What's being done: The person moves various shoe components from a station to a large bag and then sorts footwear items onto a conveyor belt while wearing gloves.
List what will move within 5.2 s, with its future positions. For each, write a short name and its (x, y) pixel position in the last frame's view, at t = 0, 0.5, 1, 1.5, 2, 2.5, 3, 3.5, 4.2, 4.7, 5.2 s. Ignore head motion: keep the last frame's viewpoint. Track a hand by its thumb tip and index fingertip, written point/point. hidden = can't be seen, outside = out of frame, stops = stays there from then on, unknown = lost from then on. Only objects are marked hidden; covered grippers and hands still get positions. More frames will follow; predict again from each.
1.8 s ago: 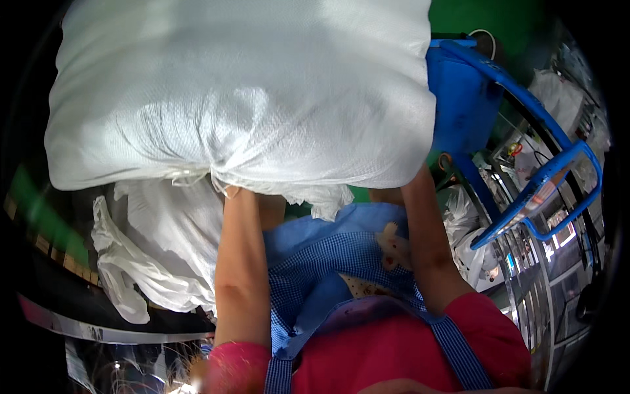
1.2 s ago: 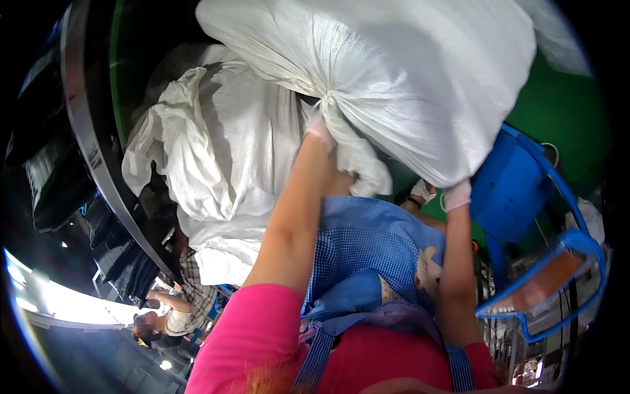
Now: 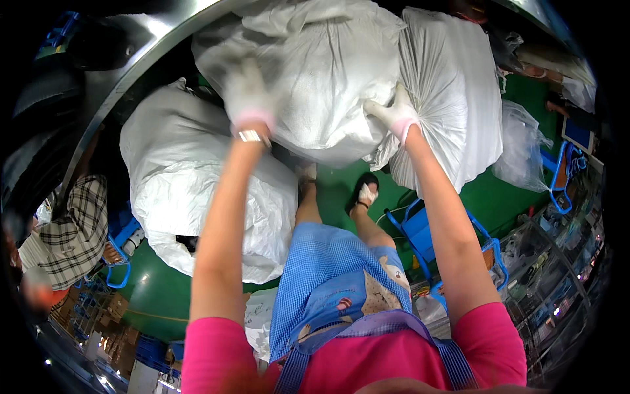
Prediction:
loose-topped white woven sack: (310, 79) (312, 105) (292, 101) (303, 114) (311, 98) (341, 143) (419, 254) (508, 299) (505, 155) (507, 123) (523, 134)
left hand: (286, 79)/(257, 56) (239, 16)/(230, 9) (169, 96)/(168, 87) (214, 93)/(206, 81) (212, 69)/(202, 74) (169, 117)/(180, 117) (232, 286)/(257, 222) unknown
right hand: (367, 107)/(392, 79) (409, 76)/(400, 70) (369, 208)/(358, 201) (361, 221)/(367, 195) (359, 204)/(359, 191) (395, 262)/(396, 248) (431, 348)/(434, 330) (446, 386)/(457, 371) (541, 223)/(544, 213) (533, 243)/(531, 235) (477, 279)/(478, 272)

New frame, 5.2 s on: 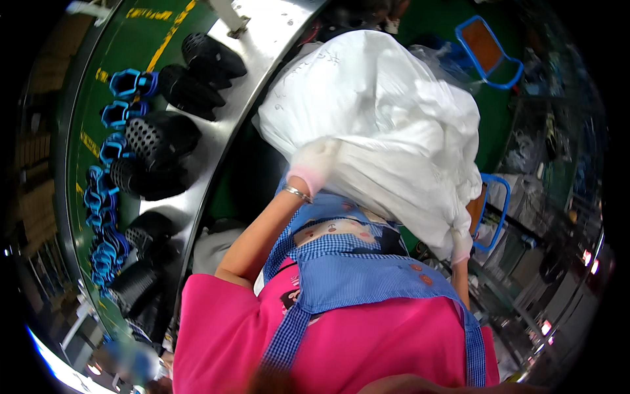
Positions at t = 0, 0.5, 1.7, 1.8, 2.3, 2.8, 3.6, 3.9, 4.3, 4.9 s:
loose-topped white woven sack: (374, 128) (373, 110) (294, 142) stops
black and blue sneaker: hidden hidden hidden hidden (97, 281) (106, 256) (108, 174) (121, 104) (113, 160) (113, 160)
black and blue sneaker: hidden hidden hidden hidden (104, 264) (124, 241) (130, 154) (147, 76) (119, 133) (119, 133)
black and blue sneaker: hidden hidden (119, 194) (119, 194) (119, 194) (117, 188) (160, 79) hidden hidden hidden
black and blue sneaker: hidden hidden (130, 142) (130, 142) (130, 142) (135, 143) (188, 40) hidden hidden hidden
left hand: (330, 138)/(328, 150) (322, 139)/(317, 116) (171, 306)/(169, 294) (144, 310)/(141, 298) (108, 297)/(110, 294) (120, 254)/(121, 257) (113, 171)/(114, 171) (115, 99)/(121, 96) (92, 229)/(94, 231) (110, 243)/(102, 239)
right hand: (455, 227)/(457, 218) (459, 191)/(466, 183) (229, 172)/(229, 163) (169, 179)/(166, 172) (108, 213)/(106, 210) (119, 190)/(124, 179) (163, 67)/(170, 56) outside (134, 152)/(135, 145) (148, 163)/(146, 154)

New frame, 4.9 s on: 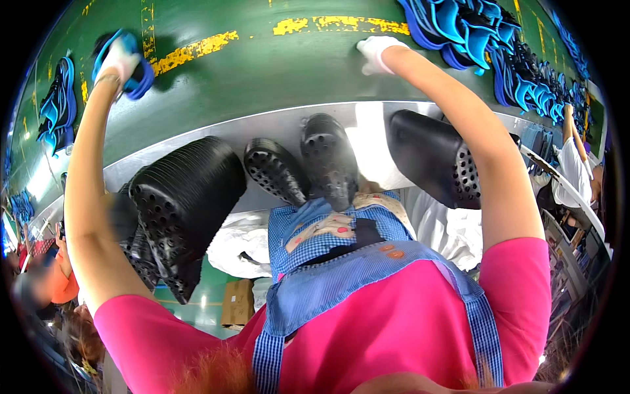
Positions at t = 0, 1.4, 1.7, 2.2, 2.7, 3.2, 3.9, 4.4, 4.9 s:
short stack of black shoe inserts: (276, 171) (311, 147) (318, 150) (338, 154) stops
short stack of black shoe inserts: (329, 160) (352, 153) (360, 151) (390, 152) stops
black and blue sneaker: (123, 64) hidden hidden outside outside outside (73, 113) (83, 102) (231, 31)
black and blue sneaker: (59, 103) (59, 103) (59, 103) (59, 103) (59, 103) (59, 103) (59, 103) (86, 77) (272, 7)
black and blue sneaker: (433, 22) (433, 22) (433, 22) (433, 22) outside (289, 2) outside outside (324, 8)
left hand: (137, 52)/(127, 36) (320, 142)/(288, 116) (344, 151)/(301, 118) (185, 136)/(172, 102) (94, 119)/(88, 113) (63, 127)/(53, 121) (91, 80)/(71, 90) (97, 68)/(95, 70) (294, 63)/(296, 43)
right hand: (368, 71)/(367, 55) (372, 187)/(358, 148) (465, 175)/(478, 144) (450, 155)/(460, 114) (307, 32)/(299, 8) (300, 49)/(279, 43) (308, 28)/(295, 23) (299, 30)/(291, 29) (345, 32)/(335, 28)

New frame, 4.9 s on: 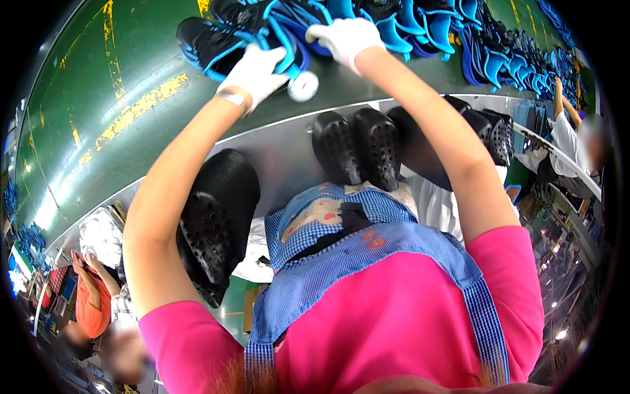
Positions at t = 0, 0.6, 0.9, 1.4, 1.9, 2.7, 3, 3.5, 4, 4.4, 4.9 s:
black perforated shoe insert: hidden (339, 141) (331, 134) (329, 134) (334, 152) (213, 142) (240, 100) (215, 80) (196, 75) hidden hidden
black and blue sneaker: (224, 51) (222, 51) (205, 52) (205, 52) (205, 52) (205, 52) (205, 52) (213, 64) (215, 72) (208, 64) (200, 64)
black and blue sneaker: (258, 25) (250, 38) stops
left hand: (285, 77)/(284, 59) (271, 75)/(262, 46) (284, 140)/(266, 114) (320, 155)/(302, 142) (308, 160)/(303, 145) (180, 118)/(197, 107) (184, 70)/(172, 47) (171, 39)/(175, 42) (171, 49)/(164, 45) (226, 111)/(224, 94) (242, 98)/(227, 96)
right hand: (326, 44)/(317, 41) (354, 167)/(355, 154) (342, 158)/(340, 153) (341, 165)/(338, 146) (362, 185)/(358, 170) (253, 174)/(265, 134) (268, 117)/(283, 97) (228, 83)/(254, 68) (204, 71)/(215, 64) (199, 78)/(210, 69) (200, 78)/(200, 70)

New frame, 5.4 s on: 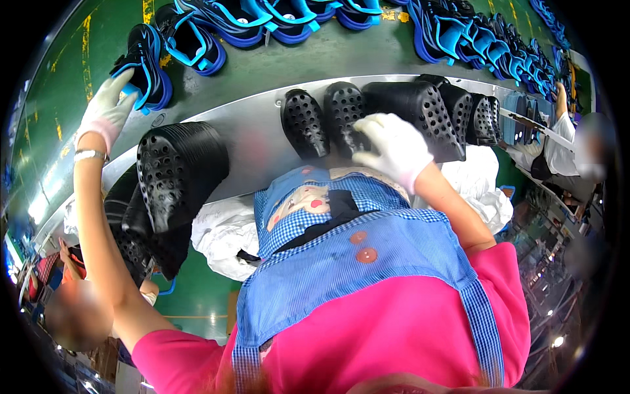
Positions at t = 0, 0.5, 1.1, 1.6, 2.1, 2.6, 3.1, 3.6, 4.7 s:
black perforated shoe insert: (345, 116) (343, 113) (251, 115) (151, 53) (183, 48) hidden hidden hidden hidden
black and blue sneaker: (146, 67) (131, 68) stops
black and blue sneaker: (192, 41) (192, 41) (192, 41) (183, 46) (173, 50) (162, 40) (171, 47) (159, 44) hidden
black and blue sneaker: (231, 20) (231, 20) (231, 20) (231, 20) (231, 20) (231, 20) (231, 20) (206, 17) (185, 30)
black and blue sneaker: (287, 18) (287, 18) (287, 18) (287, 18) (287, 18) (287, 18) (287, 18) (255, 0) (232, 12)
left hand: (130, 97)/(132, 73) (294, 140)/(291, 121) (265, 123)/(271, 99) (134, 51)/(170, 41) (161, 37)/(161, 20) (147, 43)/(143, 36) (204, 87)/(196, 90) (176, 78)/(164, 79) (320, 161)/(314, 146)
right hand: (359, 152)/(360, 127) (350, 156)/(353, 128) (318, 175)/(309, 111) (166, 81)/(207, 60) (188, 44)/(223, 39) (176, 54)/(177, 48) (170, 55)/(175, 52) (214, 35)/(217, 27) (342, 133)/(342, 123)

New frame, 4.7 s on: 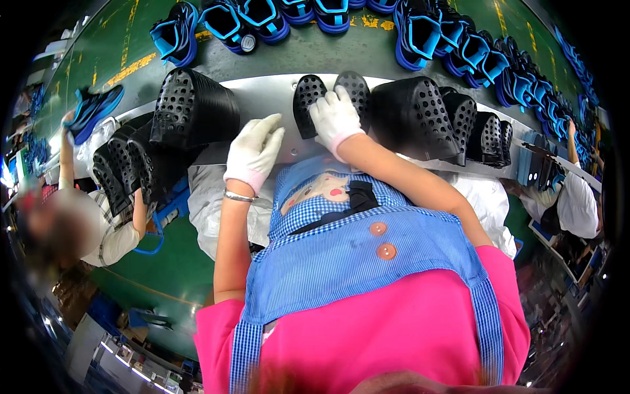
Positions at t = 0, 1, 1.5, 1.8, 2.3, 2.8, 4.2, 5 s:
black perforated shoe insert: (309, 101) (258, 99) (214, 34) (211, 26) hidden hidden hidden hidden
black perforated shoe insert: hidden hidden hidden hidden hidden hidden (371, 107) (235, 22)
black and blue sneaker: (224, 25) (224, 25) (224, 25) (226, 23) (225, 26) (217, 27) (204, 21) (204, 21)
left hand: (279, 132)/(278, 119) (244, 78)/(267, 71) (197, 22)/(195, 25) (204, 15)/(201, 6) (210, 42)/(209, 40) (230, 53)/(225, 47) (317, 126)/(313, 111) (239, 24)/(254, 22)
right hand: (318, 122)/(320, 113) (285, 135)/(288, 96) (230, 44)/(250, 39) (228, 25)/(243, 26) (223, 38)/(224, 34) (210, 36)/(216, 35) (370, 147)/(378, 118) (268, 56)/(290, 43)

